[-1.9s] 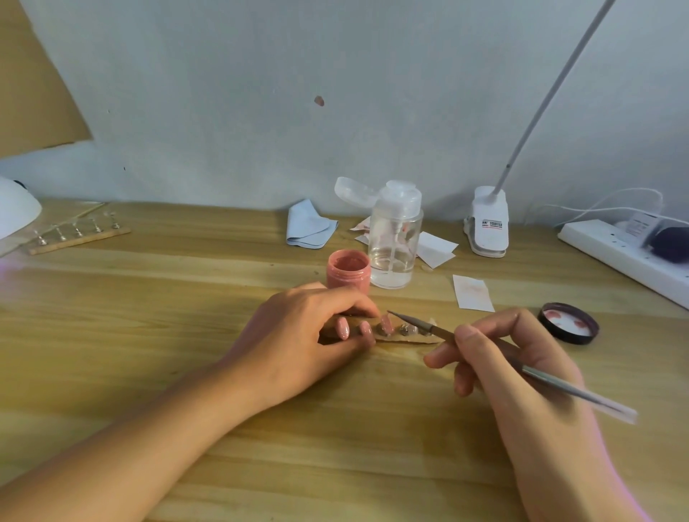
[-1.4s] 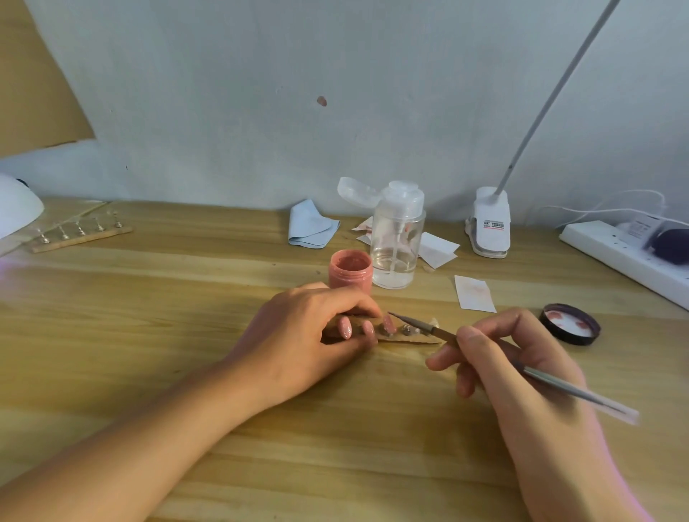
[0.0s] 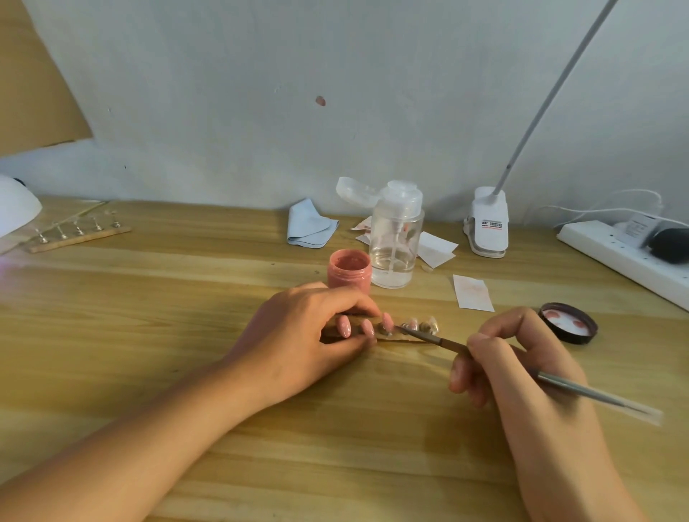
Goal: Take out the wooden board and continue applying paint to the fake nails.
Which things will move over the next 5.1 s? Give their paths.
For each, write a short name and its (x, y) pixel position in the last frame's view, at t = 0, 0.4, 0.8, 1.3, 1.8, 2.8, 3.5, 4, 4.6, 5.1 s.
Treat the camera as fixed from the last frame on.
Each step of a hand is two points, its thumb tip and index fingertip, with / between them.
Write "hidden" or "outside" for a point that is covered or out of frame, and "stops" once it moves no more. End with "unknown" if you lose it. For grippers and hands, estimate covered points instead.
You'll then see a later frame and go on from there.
thin nail art brush: (527, 372) (539, 374) (512, 379) (523, 384) (528, 376) (538, 370) (513, 400) (514, 366) (516, 324) (388, 237)
wooden board with pink fake nails: (382, 333) (381, 332) (380, 332) (380, 333) (380, 333) (380, 332) (387, 309) (380, 321) (371, 334) (366, 334)
left hand: (369, 337)/(385, 319) (373, 337)/(385, 316) (375, 337)/(375, 314) (376, 337)/(376, 316) (373, 337)/(379, 318) (371, 335)/(380, 315) (373, 326)/(385, 302) (369, 336)/(381, 317) (365, 342)/(372, 322) (367, 340)/(371, 326)
right hand: (469, 339)/(481, 356) (474, 336)/(486, 353) (442, 344)/(459, 351) (439, 345)/(468, 357) (462, 337)/(483, 354) (475, 323)/(491, 345) (460, 366)/(471, 350) unknown

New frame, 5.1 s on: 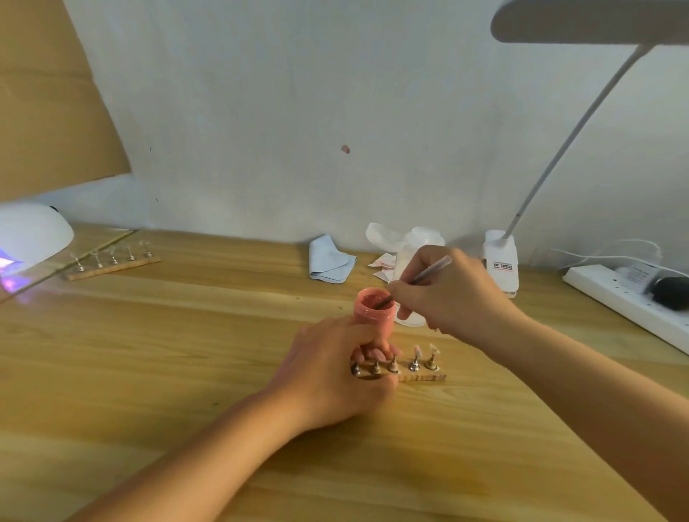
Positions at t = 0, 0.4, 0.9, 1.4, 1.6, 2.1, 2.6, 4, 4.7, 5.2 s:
thin nail art brush: (415, 281) (501, 307) (560, 425) (548, 416) (547, 415) (556, 414) (550, 418) (539, 426) (548, 431) (595, 457)
wooden board with pink fake nails: (395, 372) (394, 363) (395, 365) (397, 364) (398, 364) (397, 364) (398, 365) (401, 365) (400, 366) (406, 355)
left hand: (396, 379)/(399, 365) (391, 373)/(392, 356) (392, 376)/(403, 365) (391, 376)/(401, 366) (393, 375)/(403, 366) (393, 375)/(401, 363) (392, 377)/(403, 365) (402, 375)/(408, 366) (397, 379)/(408, 366) (407, 372)/(408, 350)
right hand: (394, 284)/(399, 284) (472, 293)/(459, 295) (472, 386)/(483, 387) (470, 382)/(478, 385) (467, 381)/(477, 383) (482, 373)/(489, 383) (470, 377)/(483, 384) (467, 397)/(475, 385) (472, 397)/(480, 385) (506, 399)/(524, 400)

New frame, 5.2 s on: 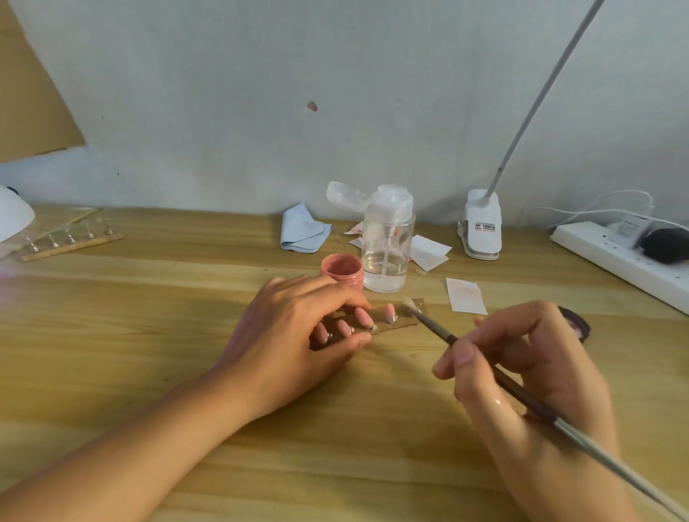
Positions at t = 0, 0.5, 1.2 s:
thin nail art brush: (550, 417) (532, 403) (537, 410)
right hand: (458, 359)/(479, 359) (423, 337)/(447, 348) (449, 347)/(466, 358)

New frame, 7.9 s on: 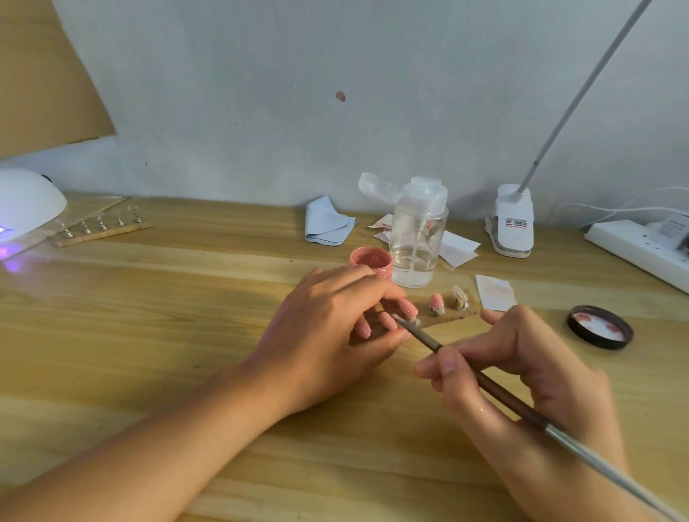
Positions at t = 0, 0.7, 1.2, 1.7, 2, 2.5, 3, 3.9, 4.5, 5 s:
thin nail art brush: hidden hidden (528, 396) (499, 356) (478, 348) (467, 302) (412, 257) (500, 362) (496, 370) (492, 367)
wooden board with pink fake nails: (413, 317) (414, 318) (399, 336) (392, 334) (389, 332) (399, 328) (399, 335) (397, 319) stops
left hand: (400, 326)/(414, 316) (402, 328)/(414, 316) (402, 346)/(405, 325) (399, 348)/(394, 315) (368, 352)/(371, 324) (368, 333)/(375, 317) (360, 339)/(370, 317) (362, 331)/(369, 323) stops

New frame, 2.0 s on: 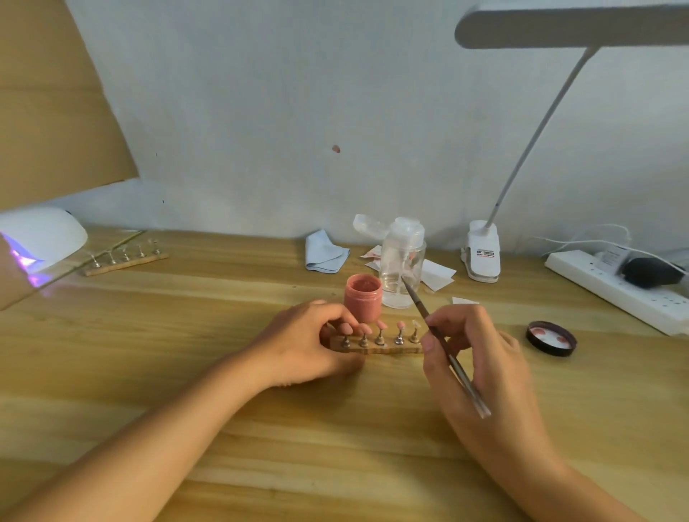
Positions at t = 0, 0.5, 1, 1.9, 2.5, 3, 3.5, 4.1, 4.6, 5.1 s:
thin nail art brush: (446, 349) (436, 314) (397, 282) (464, 361) (460, 366) (458, 365) (428, 284) (430, 277) (451, 371) (445, 375)
wooden board with pink fake nails: (380, 344) (388, 340) (388, 346) (386, 333) stops
left hand: (363, 361)/(365, 337) (363, 345)/(368, 332) (356, 350)/(364, 331) (358, 344)/(363, 336) stops
right hand: (424, 344)/(427, 330) (418, 309)/(428, 312) (386, 274)/(397, 281) (424, 345)/(435, 353) (411, 345)/(428, 360) (422, 351)/(432, 361) (401, 270)/(407, 282) (403, 260)/(401, 265) (404, 352)/(406, 349) (395, 358)/(398, 351)

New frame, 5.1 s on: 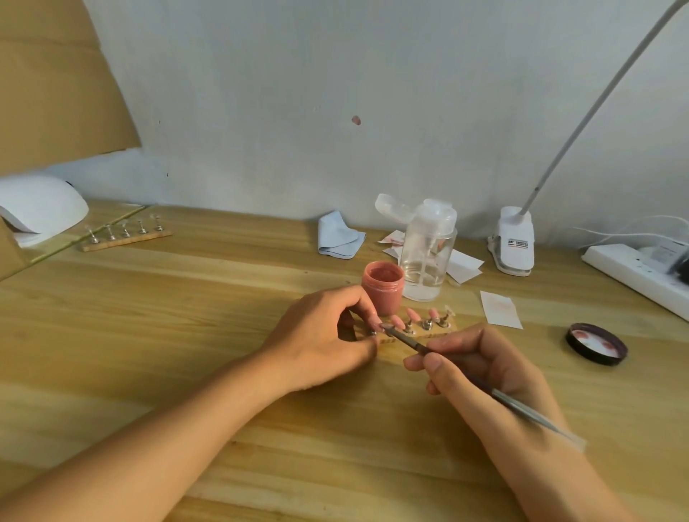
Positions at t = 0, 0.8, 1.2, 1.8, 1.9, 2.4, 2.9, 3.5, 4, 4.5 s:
thin nail art brush: (483, 386) (531, 375) (568, 376) (429, 254) (426, 253) (550, 362) (540, 375) (540, 383) (565, 376) (537, 378)
wooden board with pink fake nails: (407, 334) (403, 331) (401, 332) (392, 330) stops
left hand: (380, 343)/(377, 331) (371, 346)/(385, 324) (371, 347)/(381, 327) (384, 342)/(381, 332) (380, 340)/(379, 330) (369, 343)/(395, 326) (371, 341)/(402, 329) (376, 340)/(396, 326) (378, 343)/(403, 328) (376, 344)/(392, 325)
right hand: (423, 363)/(426, 355) (465, 345)/(474, 338) (503, 327)/(516, 322) (415, 257)/(418, 278) (411, 253)/(414, 270) (484, 338)/(490, 335) (466, 346)/(487, 351) (451, 357)/(473, 347) (483, 347)/(499, 341) (469, 355)/(477, 348)

